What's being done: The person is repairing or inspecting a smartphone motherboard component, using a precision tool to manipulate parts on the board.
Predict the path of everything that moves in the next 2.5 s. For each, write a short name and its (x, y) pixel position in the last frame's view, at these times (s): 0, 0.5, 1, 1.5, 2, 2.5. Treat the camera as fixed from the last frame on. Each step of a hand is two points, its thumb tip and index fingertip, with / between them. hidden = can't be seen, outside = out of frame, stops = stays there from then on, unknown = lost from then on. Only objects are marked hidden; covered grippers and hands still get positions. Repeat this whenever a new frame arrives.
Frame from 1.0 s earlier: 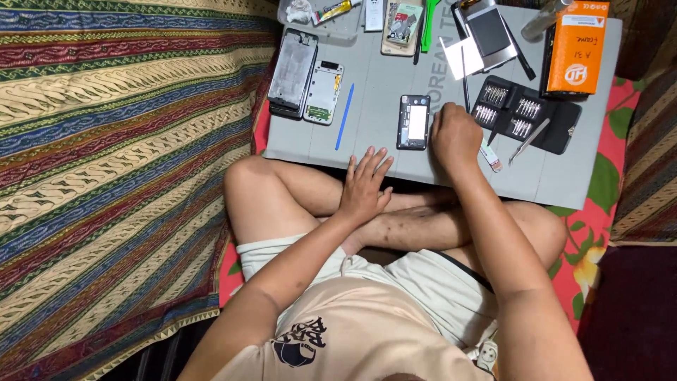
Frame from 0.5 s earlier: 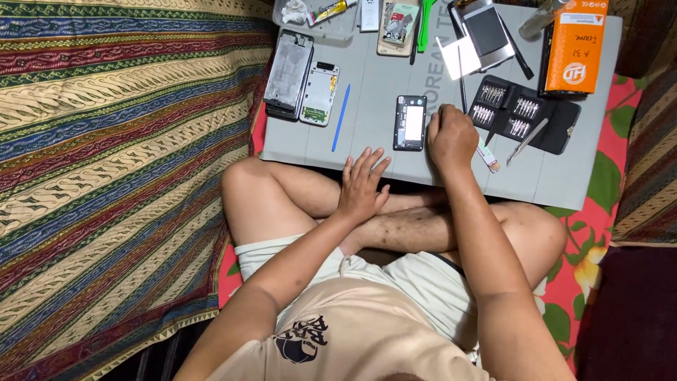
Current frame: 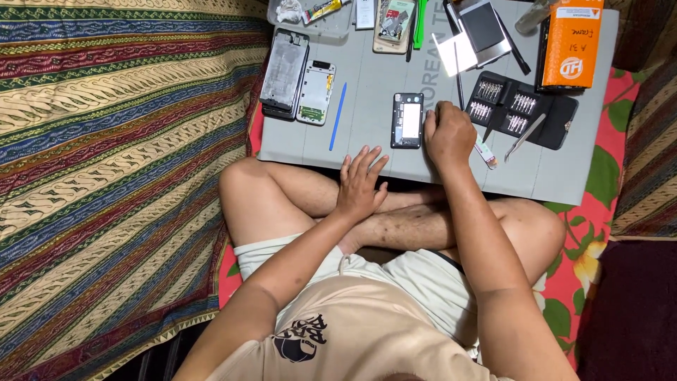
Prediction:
left hand: (385, 182)/(388, 156) (384, 183)/(387, 157) (385, 183)/(387, 157) (385, 183)/(388, 158) (385, 184)/(388, 158) (406, 184)/(405, 165)

